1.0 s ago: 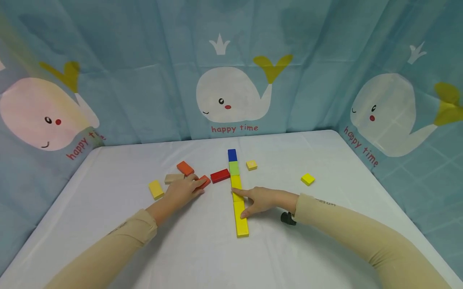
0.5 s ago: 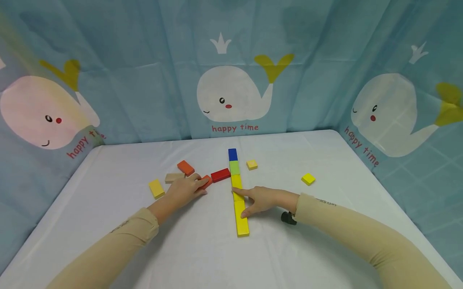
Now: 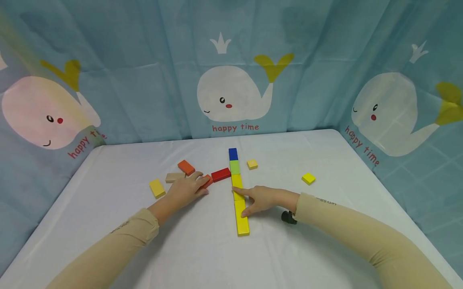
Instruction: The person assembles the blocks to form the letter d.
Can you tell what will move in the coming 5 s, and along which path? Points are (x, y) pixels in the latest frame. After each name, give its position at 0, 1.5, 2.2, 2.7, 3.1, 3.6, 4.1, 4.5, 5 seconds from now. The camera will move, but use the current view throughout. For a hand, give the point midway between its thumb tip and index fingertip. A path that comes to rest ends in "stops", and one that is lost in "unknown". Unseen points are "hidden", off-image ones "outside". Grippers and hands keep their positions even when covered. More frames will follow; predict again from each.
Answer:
pale yellow rectangular block: (158, 189) (158, 189) (158, 189) (158, 189) (158, 189) (158, 189) (157, 191) (165, 196) (176, 194)
left hand: (203, 187) (201, 188) (197, 186) (163, 197) (152, 194) (153, 194) (152, 195) (161, 199) (172, 199)

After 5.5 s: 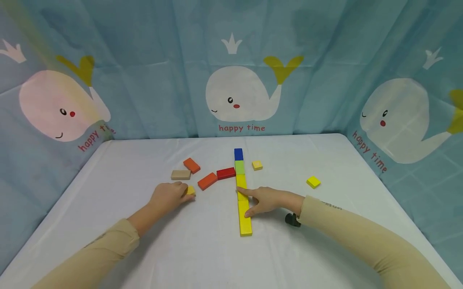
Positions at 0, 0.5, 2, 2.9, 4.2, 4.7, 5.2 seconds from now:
natural wood rectangular block: (181, 175) (181, 175) (181, 175) (181, 175) hidden (176, 200) (180, 215)
left hand: (181, 200) (180, 197) (190, 203) (174, 180) unknown

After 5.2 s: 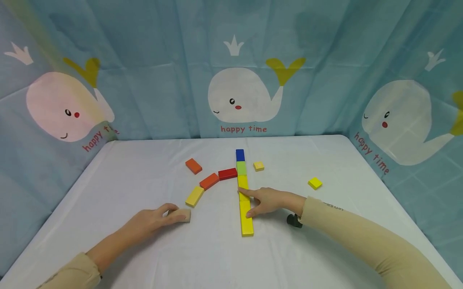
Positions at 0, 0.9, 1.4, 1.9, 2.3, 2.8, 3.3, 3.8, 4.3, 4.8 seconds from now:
natural wood rectangular block: (182, 215) (194, 219) stops
orange rectangular block: (193, 166) (193, 166) (193, 166) (193, 166) (193, 166) (193, 166) (193, 166) (196, 168) (193, 173) (197, 189)
left hand: (172, 221) (183, 226) (185, 224) (186, 224) (186, 223) (182, 181) (189, 171) (190, 172) (186, 176) (191, 186)

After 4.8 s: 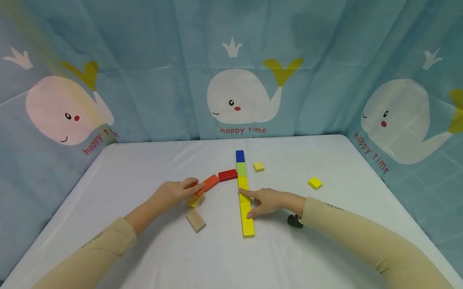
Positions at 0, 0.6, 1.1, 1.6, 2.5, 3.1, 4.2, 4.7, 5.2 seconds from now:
orange rectangular block: (197, 190) (217, 226) (221, 236) (219, 235) (215, 233) (214, 233) (216, 233) stops
left hand: (191, 188) (216, 230) (215, 243) (209, 242) (206, 239) (194, 225) (210, 243) stops

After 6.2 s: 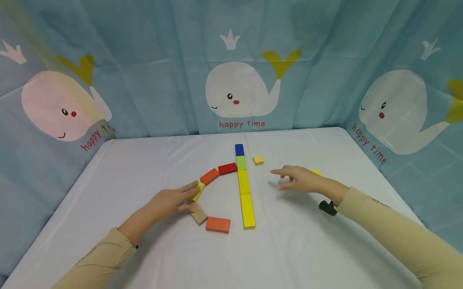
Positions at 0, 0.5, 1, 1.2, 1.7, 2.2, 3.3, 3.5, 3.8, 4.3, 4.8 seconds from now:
bright yellow square block: (317, 173) (314, 175) (307, 177) (300, 179) (275, 191) (244, 213) (237, 224) (238, 225) stops
right hand: (271, 183) (310, 177) (305, 179) (297, 182) (271, 189) (240, 211) (231, 226) (231, 226) (232, 227) (232, 229) (228, 224)

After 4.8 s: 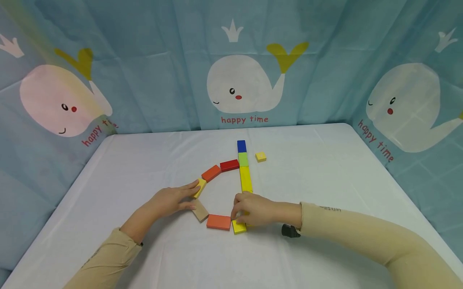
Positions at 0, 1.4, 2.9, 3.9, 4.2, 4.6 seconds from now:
right hand: (230, 222) (219, 219) (240, 231) (258, 159) (257, 158) (261, 161)

